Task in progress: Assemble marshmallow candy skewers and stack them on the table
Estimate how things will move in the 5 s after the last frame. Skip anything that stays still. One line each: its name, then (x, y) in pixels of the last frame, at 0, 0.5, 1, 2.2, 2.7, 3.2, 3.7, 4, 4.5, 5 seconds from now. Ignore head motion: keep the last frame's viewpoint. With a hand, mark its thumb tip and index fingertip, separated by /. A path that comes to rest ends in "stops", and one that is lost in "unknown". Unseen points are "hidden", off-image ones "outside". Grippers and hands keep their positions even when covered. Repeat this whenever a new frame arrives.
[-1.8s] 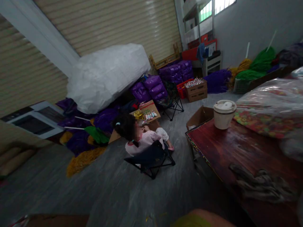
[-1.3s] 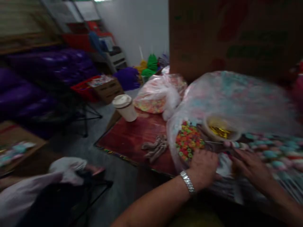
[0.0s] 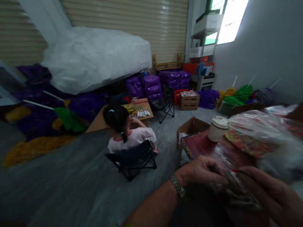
clear printed candy wrapper: (237, 186) (179, 140) (179, 135) (174, 134) (173, 135) (174, 133) (174, 133) (168, 133) (163, 134) (159, 136)
left hand: (233, 188)/(226, 181) (172, 143)/(170, 146) (174, 135)/(173, 139) (169, 133)/(170, 137) (171, 135)/(171, 138) (170, 134)/(171, 139) (170, 135)/(171, 139) (165, 135)/(167, 138) (161, 135)/(162, 138) (158, 138)/(160, 140)
right hand: (230, 174)/(225, 173) (185, 140)/(186, 139) (184, 135)/(185, 134) (177, 123)/(179, 127) (171, 131)/(175, 133) (171, 130)/(176, 135) (171, 129)/(178, 136) (178, 124)/(178, 134) stops

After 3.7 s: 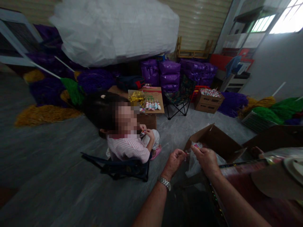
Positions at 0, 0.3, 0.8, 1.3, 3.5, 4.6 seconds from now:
clear printed candy wrapper: (191, 149) (182, 145) (173, 143) (168, 144) hidden hidden
left hand: (186, 153)/(186, 157) (177, 149)/(178, 153) (171, 147)/(172, 149) (167, 148)/(167, 152) unknown
right hand: (190, 146)/(198, 158) (207, 143)/(201, 157) (207, 145)/(202, 159) (205, 146)/(201, 159) unknown

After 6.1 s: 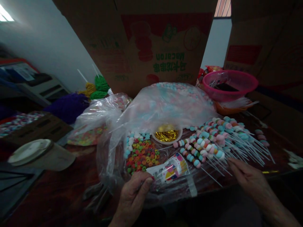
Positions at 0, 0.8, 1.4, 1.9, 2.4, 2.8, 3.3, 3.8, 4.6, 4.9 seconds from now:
clear printed candy wrapper: (166, 174) (164, 178) (168, 183) (169, 181) (165, 174) (167, 185) (171, 182) (171, 180) (164, 177) (165, 181)
pastel marshmallow skewer: (211, 149) (199, 173) (196, 183) (195, 176) (195, 175) (197, 187) (198, 182) (200, 183) (194, 177) (197, 188)
left hand: (150, 181)/(153, 183) (147, 183)/(149, 188) (154, 180)/(152, 186) (153, 179)/(152, 186) (148, 177)/(150, 183) (151, 181)/(151, 188) (155, 183)/(154, 189) (156, 180)/(154, 186) (149, 175)/(149, 184) (150, 177)/(150, 185)
right hand: (230, 164)/(224, 160) (228, 183)/(218, 177) (224, 187)/(214, 184) (223, 181)/(215, 178) (221, 190)/(215, 183) (228, 193)/(217, 190) (226, 186)/(218, 186) (227, 188)/(218, 186) (225, 194)/(217, 186) (232, 198)/(220, 196)

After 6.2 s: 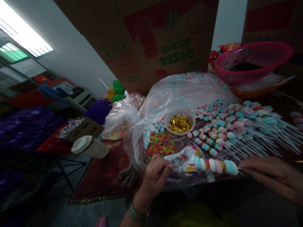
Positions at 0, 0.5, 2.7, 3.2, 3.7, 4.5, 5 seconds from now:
clear printed candy wrapper: (185, 166) (181, 162) (184, 170) (183, 168) (181, 169) (169, 196) (164, 184)
pastel marshmallow skewer: (216, 166) (212, 160) hidden (180, 169) (178, 173) (167, 199) (184, 183)
left hand: (170, 166)/(170, 171) (168, 162)/(170, 168) (194, 179)/(191, 154) (187, 189)/(185, 162) (187, 178)/(190, 173) (186, 185)/(183, 190) (180, 185)/(180, 184)

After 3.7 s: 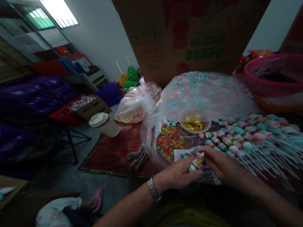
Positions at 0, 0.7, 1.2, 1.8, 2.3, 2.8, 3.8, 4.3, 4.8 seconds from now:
clear printed candy wrapper: (195, 163) (179, 185) (176, 173) (172, 160) (178, 160) (185, 161) hidden hidden (183, 155)
pastel marshmallow skewer: (192, 166) (177, 186) (195, 176) (171, 161) (177, 161) (184, 163) hidden hidden (183, 156)
gold twist tie: hidden hidden hidden hidden (193, 132) (183, 148) hidden hidden (177, 145)
left hand: (200, 173)/(201, 169) (198, 179)/(194, 183) (191, 177)/(190, 176) (175, 150)/(177, 157) (182, 148)/(183, 153) (185, 152)/(185, 158) unknown
right hand: (208, 156)/(200, 152) (197, 178)/(189, 172) (194, 176)/(198, 190) (192, 123)/(193, 123) (197, 132)/(193, 135) (185, 150)/(191, 158) unknown

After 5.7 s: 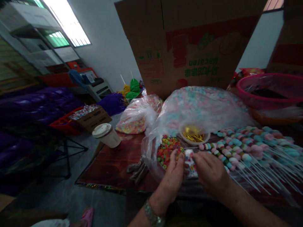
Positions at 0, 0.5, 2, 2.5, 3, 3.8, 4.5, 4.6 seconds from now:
clear printed candy wrapper: (189, 164) (171, 190) hidden (272, 161) hidden hidden hidden hidden
pastel marshmallow skewer: (189, 164) (170, 192) hidden (272, 160) hidden hidden hidden hidden
gold twist tie: (184, 150) (178, 167) hidden hidden hidden hidden hidden hidden
clear printed candy wrapper: hidden hidden hidden (209, 164) (209, 164) (205, 165) (220, 177) (219, 174)
right hand: (195, 166)/(189, 168) (187, 187)/(181, 182) (188, 180)/(191, 190) (265, 160)/(254, 162) outside (248, 155)/(244, 154) (223, 174)/(226, 187) (225, 169)/(230, 184)

